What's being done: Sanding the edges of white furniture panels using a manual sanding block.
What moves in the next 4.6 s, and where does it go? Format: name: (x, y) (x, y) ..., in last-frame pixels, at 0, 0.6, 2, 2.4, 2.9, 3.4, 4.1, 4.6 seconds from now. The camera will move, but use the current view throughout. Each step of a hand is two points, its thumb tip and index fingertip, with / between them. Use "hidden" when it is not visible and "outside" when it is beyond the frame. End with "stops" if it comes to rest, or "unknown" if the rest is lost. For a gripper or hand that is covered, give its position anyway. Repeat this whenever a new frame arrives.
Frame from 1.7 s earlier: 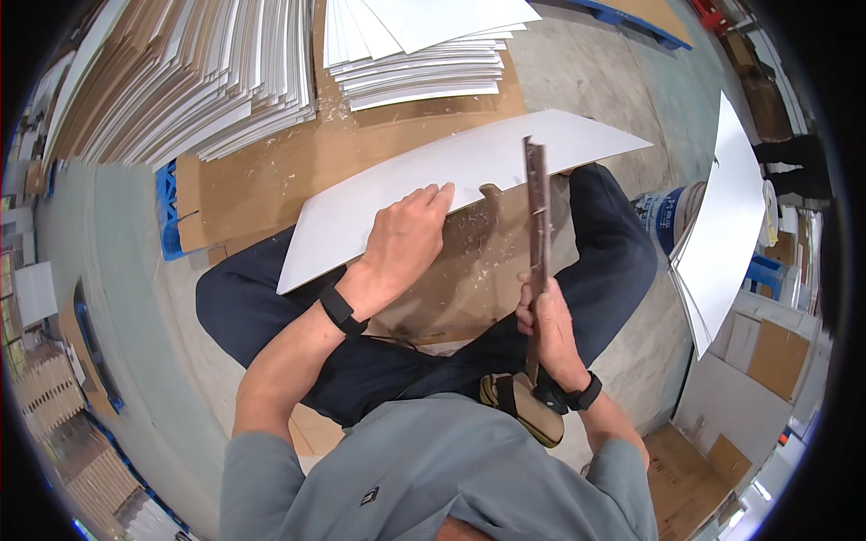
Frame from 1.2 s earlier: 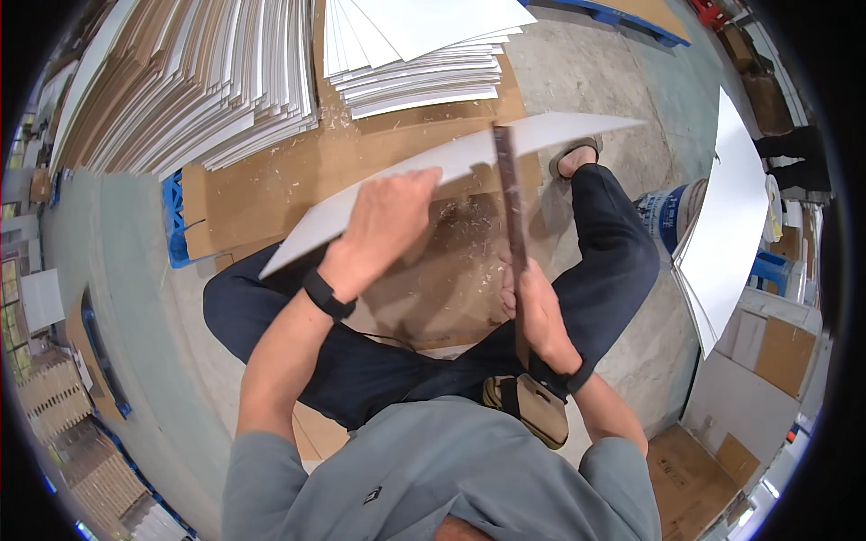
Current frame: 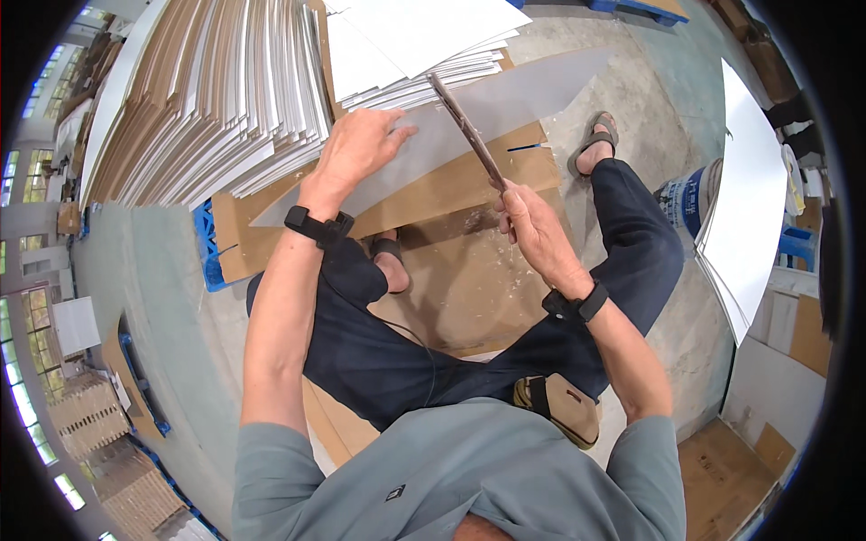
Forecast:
long sandpaper-wrapped sanding stick: (495, 179) (489, 145) (483, 206) (506, 161) (515, 235) (533, 252) (565, 267) (592, 267)
white notched furniture panel: (440, 133) (442, 135) (444, 137) (458, 150) (456, 165) (463, 191) (468, 191) (458, 178)
left hand: (411, 129)/(399, 123) (411, 131)/(398, 122) (412, 140)/(403, 134) (430, 168)/(431, 156) (428, 186)/(436, 183) (453, 238)/(466, 214) (454, 243)/(466, 215) (445, 212)/(454, 195)
right hand: (512, 193)/(496, 189) (501, 159)/(479, 178) (495, 225)/(483, 213) (518, 187)/(501, 186) (519, 254)/(508, 248) (546, 258)/(530, 279) (575, 291)/(555, 308) (602, 286)/(575, 266)

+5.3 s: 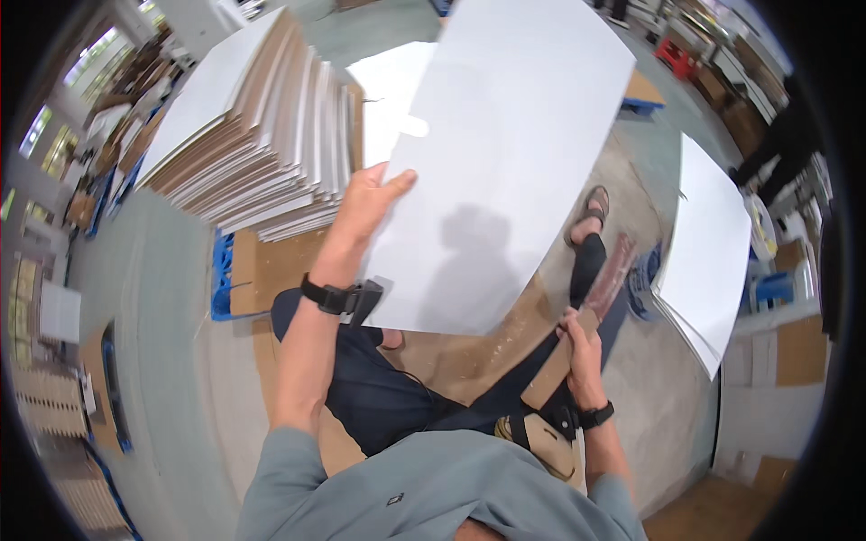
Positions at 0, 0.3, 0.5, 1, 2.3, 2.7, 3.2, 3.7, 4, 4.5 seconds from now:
long sandpaper-wrapped sanding stick: (593, 311) (615, 294) (643, 279) (647, 258) (713, 333) (665, 272) (551, 247) (567, 250) (568, 254) (545, 251)
white notched furniture panel: (494, 169) (524, 170) (536, 166) (548, 170) (703, 251) stops
white notched furniture panel: (395, 78) (395, 78) (395, 78) (395, 78) (395, 78) (395, 78) (440, 96) (455, 145) (445, 156) (421, 140)
left hand: (414, 172)/(417, 171) (446, 163)/(447, 160) (464, 164)/(462, 162) (464, 173)/(462, 167) (666, 284)/(661, 248) (526, 191)/(518, 158) (433, 165)/(436, 151) (435, 255)/(435, 237) (412, 184)/(403, 192) (371, 169)/(366, 158)
right hand: (573, 319)/(567, 312) (601, 300)/(596, 292) (629, 284)/(611, 281) (639, 254)/(624, 255) (712, 328)/(710, 332) (668, 265)/(648, 262) (550, 248)/(537, 250) (566, 248)/(552, 248) (570, 248)/(556, 246) (554, 253)/(529, 256)

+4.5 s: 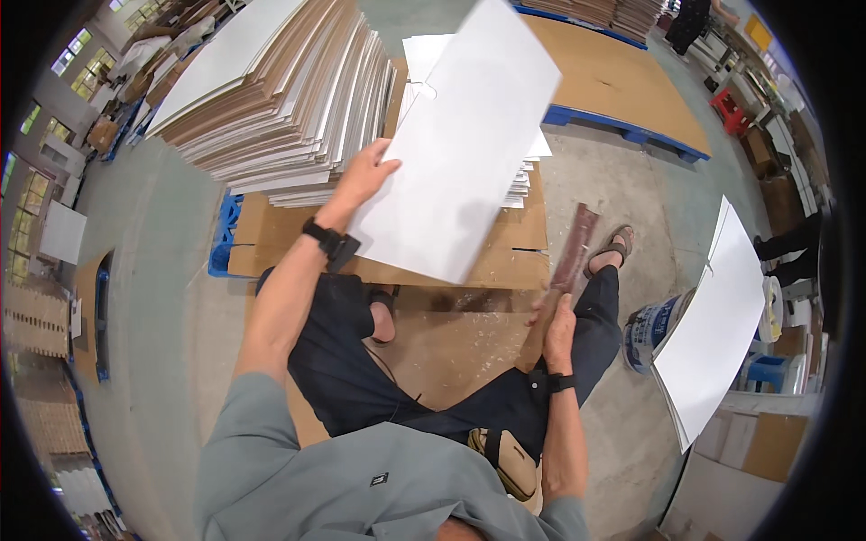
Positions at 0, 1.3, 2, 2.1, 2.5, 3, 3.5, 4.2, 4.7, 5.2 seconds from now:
long sandpaper-wrapped sanding stick: (560, 288) (498, 270) (511, 245) (503, 265) (502, 213) (486, 239) (523, 278) (494, 329) (512, 372) (505, 352)
white notched furniture panel: (460, 142) (401, 224) (419, 218) (419, 217) (427, 227) (441, 255) (426, 253) (429, 291) (423, 272) (439, 278)
left hand: (400, 160)/(397, 147) (426, 196)/(423, 186) (425, 197)/(427, 187) (427, 197)/(427, 187) (429, 203)/(426, 194) (430, 235)/(427, 230) (430, 228)/(428, 223) (426, 318)/(444, 305) (434, 327)/(453, 313) (442, 322)/(461, 309)
right hand: (569, 294)/(542, 287) (508, 278)/(501, 280) (518, 253)/(509, 247) (511, 271)/(504, 263) (510, 219)/(494, 232) (489, 241)/(492, 255) (536, 284)/(513, 301) (505, 322)/(482, 347) (525, 380)/(504, 399) (511, 360)/(495, 371)

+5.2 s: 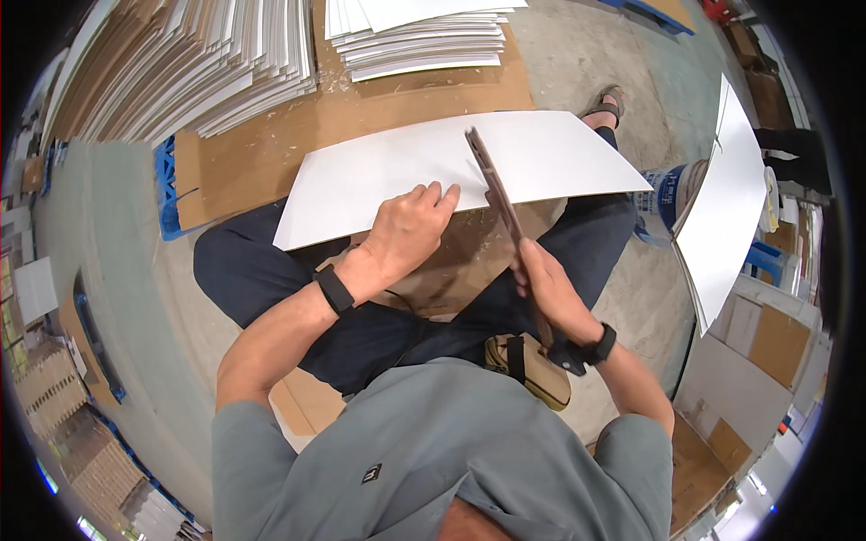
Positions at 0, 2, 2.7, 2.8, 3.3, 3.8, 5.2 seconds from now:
long sandpaper-wrapped sanding stick: (516, 237) (553, 223) (574, 238) (578, 233) (581, 253) (550, 172) (595, 244)
white notched furniture panel: (453, 160) (508, 144) (499, 136) (501, 133) (513, 128) (540, 133) (569, 89)
left hand: (432, 212)/(451, 191) (488, 178)/(508, 157) (487, 171)/(506, 152) (488, 170)/(506, 151) (485, 157)/(497, 149) (482, 140)/(489, 134) (438, 71)/(407, 56)
right hand: (526, 246)/(506, 260) (559, 230)/(536, 242) (585, 247)/(555, 256) (591, 244)/(560, 250) (594, 269)/(561, 269) (568, 178)/(536, 197) (597, 251)/(574, 242)

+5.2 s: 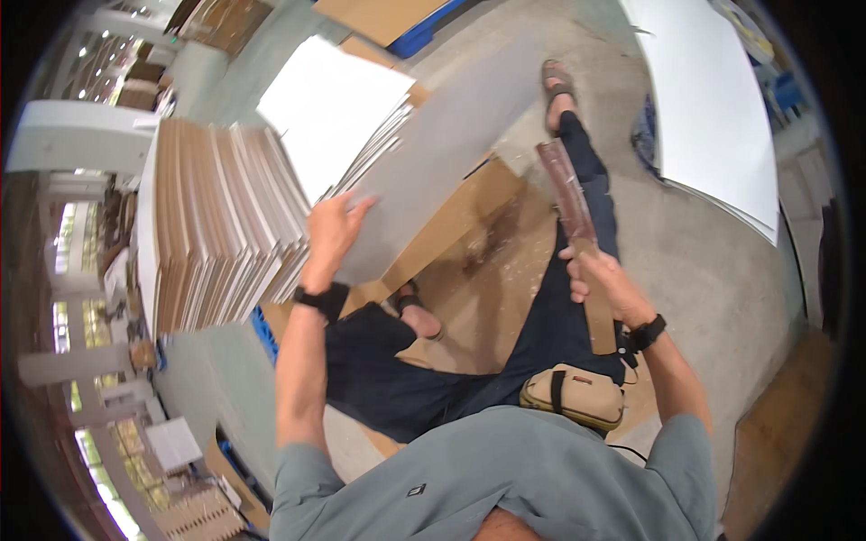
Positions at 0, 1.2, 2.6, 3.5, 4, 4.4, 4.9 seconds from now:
long sandpaper-wrapped sanding stick: (583, 243) (691, 289) (539, 215) (533, 211) (537, 196) (517, 206) (458, 239)
white notched furniture panel: (433, 156) (712, 111) (699, 85) stops
white notched furniture panel: (332, 108) (332, 108) (324, 103) (363, 145) (365, 159) (340, 163) (387, 205)
left hand: (370, 201)/(351, 201) (654, 95)/(628, 77) (364, 181)/(339, 164) (341, 213)/(329, 219) (374, 214)/(383, 213) (335, 208)/(327, 198) (336, 237)/(326, 224)
right hand: (585, 251)/(566, 254) (674, 305)/(658, 300) (528, 219)/(523, 229) (522, 209)/(516, 217) (523, 202)/(516, 209) (518, 208)/(500, 216) (472, 243)/(451, 249)

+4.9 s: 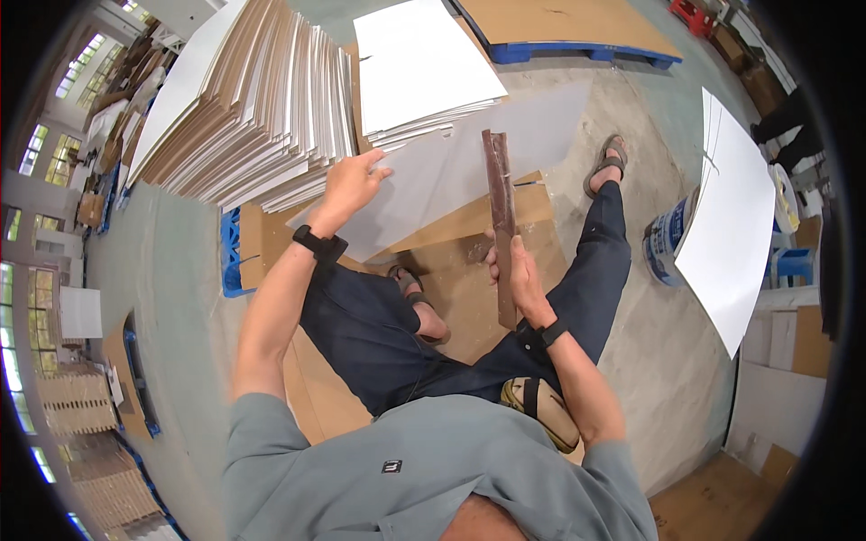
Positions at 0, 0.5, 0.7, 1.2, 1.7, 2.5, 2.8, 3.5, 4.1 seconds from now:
long sandpaper-wrapped sanding stick: (503, 230) (467, 212) (458, 212) (462, 196) (471, 202) (488, 180) (492, 129) (505, 117) (471, 213)
white notched furniture panel: (453, 169) (444, 162) (441, 161) (439, 158) (439, 159) (439, 164) (441, 164) (448, 162) (442, 157)
left hand: (390, 171)/(383, 155) (413, 161)/(400, 153) (415, 161)/(403, 152) (414, 160)/(400, 156) (416, 161)/(401, 157) (418, 166)/(404, 161) (417, 167)/(406, 161) (417, 168)/(406, 159) (414, 162)/(402, 154)
right hand: (519, 238)/(489, 236) (481, 215)/(456, 216) (469, 217)/(443, 220) (468, 201)/(452, 208) (479, 206)/(468, 207) (495, 193)/(492, 183) (502, 143)/(498, 141) (513, 126)/(506, 150) (484, 219)/(463, 222)

